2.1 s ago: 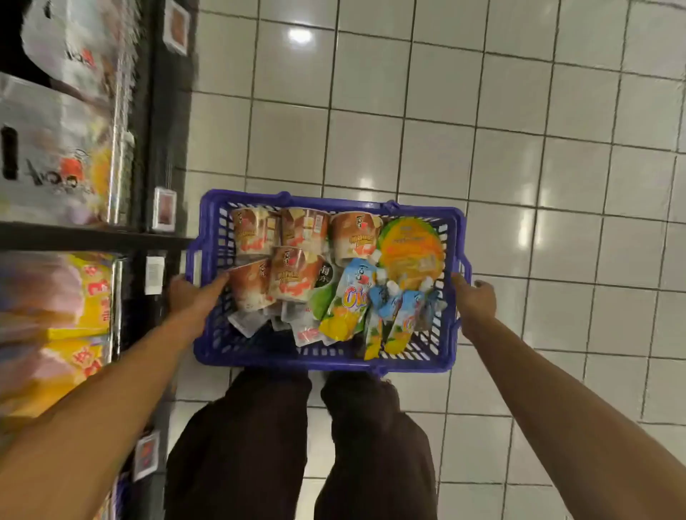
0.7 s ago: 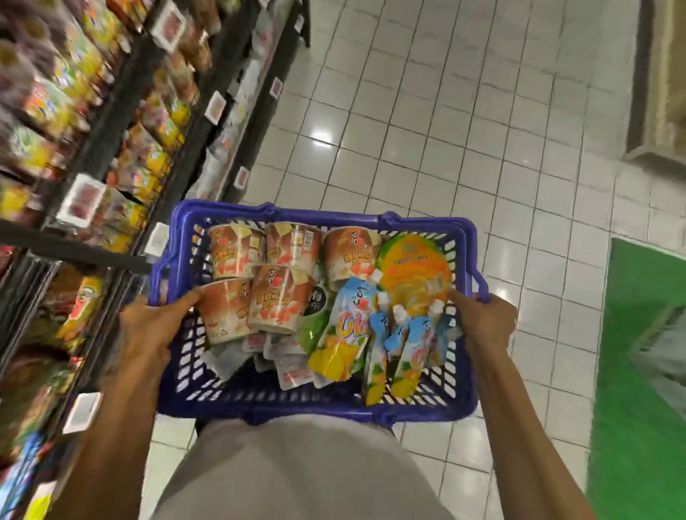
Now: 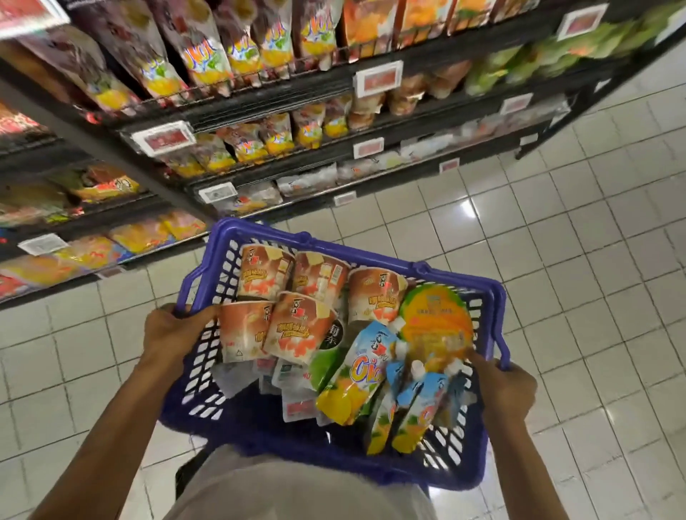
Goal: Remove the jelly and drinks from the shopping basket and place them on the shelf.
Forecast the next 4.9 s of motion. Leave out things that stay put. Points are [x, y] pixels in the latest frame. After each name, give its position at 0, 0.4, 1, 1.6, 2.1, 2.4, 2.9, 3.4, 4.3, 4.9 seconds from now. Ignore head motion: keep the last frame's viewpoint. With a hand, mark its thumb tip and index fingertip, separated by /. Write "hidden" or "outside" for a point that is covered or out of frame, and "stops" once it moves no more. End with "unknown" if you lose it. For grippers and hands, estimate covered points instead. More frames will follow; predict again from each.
purple shopping basket: [338, 348] [337, 296] [329, 274] stops
blue and yellow Cici drink pouch: [359, 371] [355, 294] [340, 276] [339, 274] [340, 274] [321, 257] [275, 153] hidden hidden hidden
blue and yellow Cici drink pouch: [408, 395] [393, 299] [366, 277] [362, 275] [360, 270] [357, 240] [359, 142] hidden hidden hidden
blue and yellow Cici drink pouch: [384, 410] [383, 312] [358, 286] stops
blue and yellow Cici drink pouch: [421, 412] [406, 304] [375, 280] stops
blue and yellow Cici drink pouch: [454, 401] [423, 291] [385, 270] [382, 268] hidden hidden hidden hidden hidden hidden
orange and white jelly cup: [245, 330] [272, 303] [284, 287] stops
orange and white jelly cup: [298, 327] [307, 281] [306, 271] stops
left hand: [222, 304]/[202, 311] [245, 293]/[242, 305] [264, 280]/[261, 290] [293, 278]/[281, 278] [347, 276]/[343, 275] [328, 259]/[321, 257] [284, 168]/[280, 154] unknown
right hand: [469, 347]/[480, 367] [417, 250]/[428, 262] [381, 243]/[392, 248] [380, 255]/[382, 238] [366, 263]/[364, 259] [365, 236]/[361, 237] [371, 89]/[356, 101] unknown

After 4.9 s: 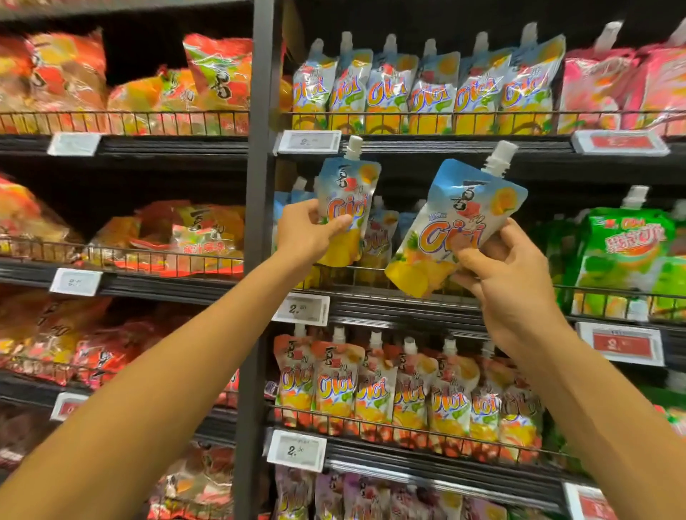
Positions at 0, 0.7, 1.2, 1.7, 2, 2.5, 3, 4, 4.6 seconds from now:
blue and yellow Cici drink pouch: [344, 210] [346, 239] [337, 240] [346, 248] stops
blue and yellow Cici drink pouch: [452, 228] [411, 206] [378, 229] [373, 246] [389, 279] stops
left hand: [349, 215]/[339, 208] [352, 243]/[336, 233] [344, 239]/[309, 223] [350, 269]/[349, 271] [389, 375]/[390, 378] outside outside outside outside
right hand: [452, 240]/[461, 217] [414, 205]/[420, 189] [384, 225]/[387, 217] [379, 242]/[388, 246] [421, 301]/[421, 288] outside outside outside outside

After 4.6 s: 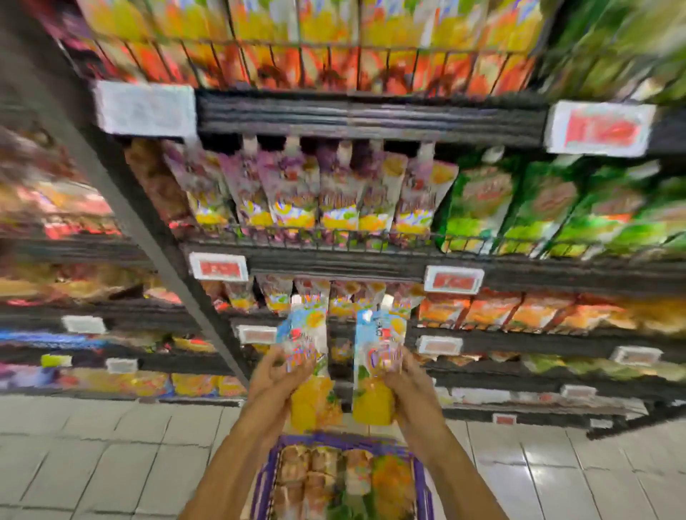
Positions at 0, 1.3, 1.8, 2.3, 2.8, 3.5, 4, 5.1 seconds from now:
blue and yellow Cici drink pouch: [307, 370] hidden hidden outside outside stops
blue and yellow Cici drink pouch: [378, 367] hidden hidden hidden hidden outside stops

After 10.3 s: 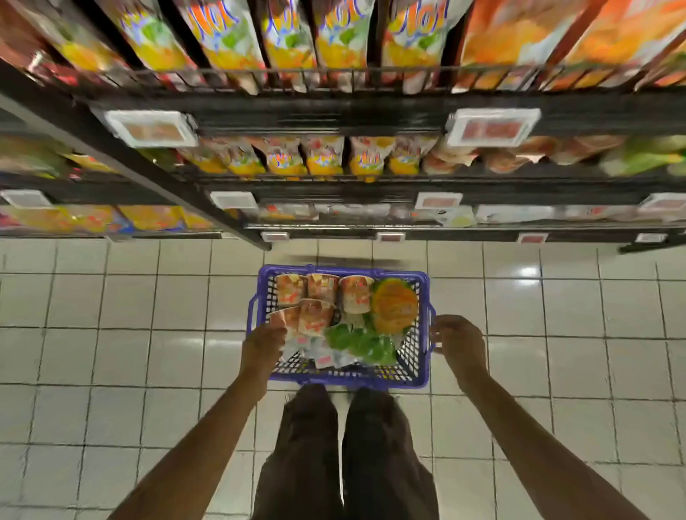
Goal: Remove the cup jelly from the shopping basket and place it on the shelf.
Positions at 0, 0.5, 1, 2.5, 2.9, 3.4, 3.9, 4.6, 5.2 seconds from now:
purple shopping basket: [341, 327] [338, 323] [339, 323] outside outside outside outside outside outside
orange and white jelly cup: [285, 322] [286, 320] [285, 320] outside outside outside outside outside outside
orange and white jelly cup: [315, 317] [315, 316] [314, 317] outside outside outside outside outside outside
left hand: [284, 325]/[287, 328] [267, 320]/[253, 324] [268, 317]/[259, 320] outside outside outside outside outside outside
right hand: [441, 337]/[431, 326] [419, 329]/[438, 322] [417, 321]/[424, 323] outside outside outside outside outside outside

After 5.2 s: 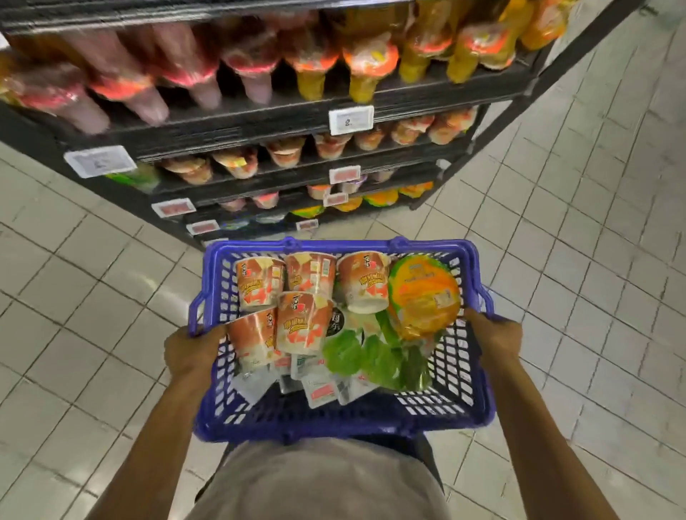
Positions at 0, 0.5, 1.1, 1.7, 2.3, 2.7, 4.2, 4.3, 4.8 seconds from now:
purple shopping basket: [343, 339] [331, 314] [327, 284] [327, 284] [327, 284] [327, 284] hidden hidden hidden
orange and white jelly cup: [254, 338] [275, 318] [283, 292] [282, 290] [277, 273] [203, 175] hidden hidden hidden
orange and white jelly cup: [303, 322] [303, 303] [304, 281] [304, 276] [325, 261] [331, 150] hidden hidden hidden
left hand: [228, 328]/[216, 334] [253, 319]/[246, 327] [265, 295]/[260, 297] [288, 287]/[284, 295] [280, 269]/[280, 278] [192, 177]/[205, 168] unknown
right hand: [461, 310]/[468, 323] [401, 276]/[409, 279] [378, 262]/[385, 264] [311, 270]/[319, 268] [320, 259]/[328, 255] [341, 143]/[328, 138] unknown

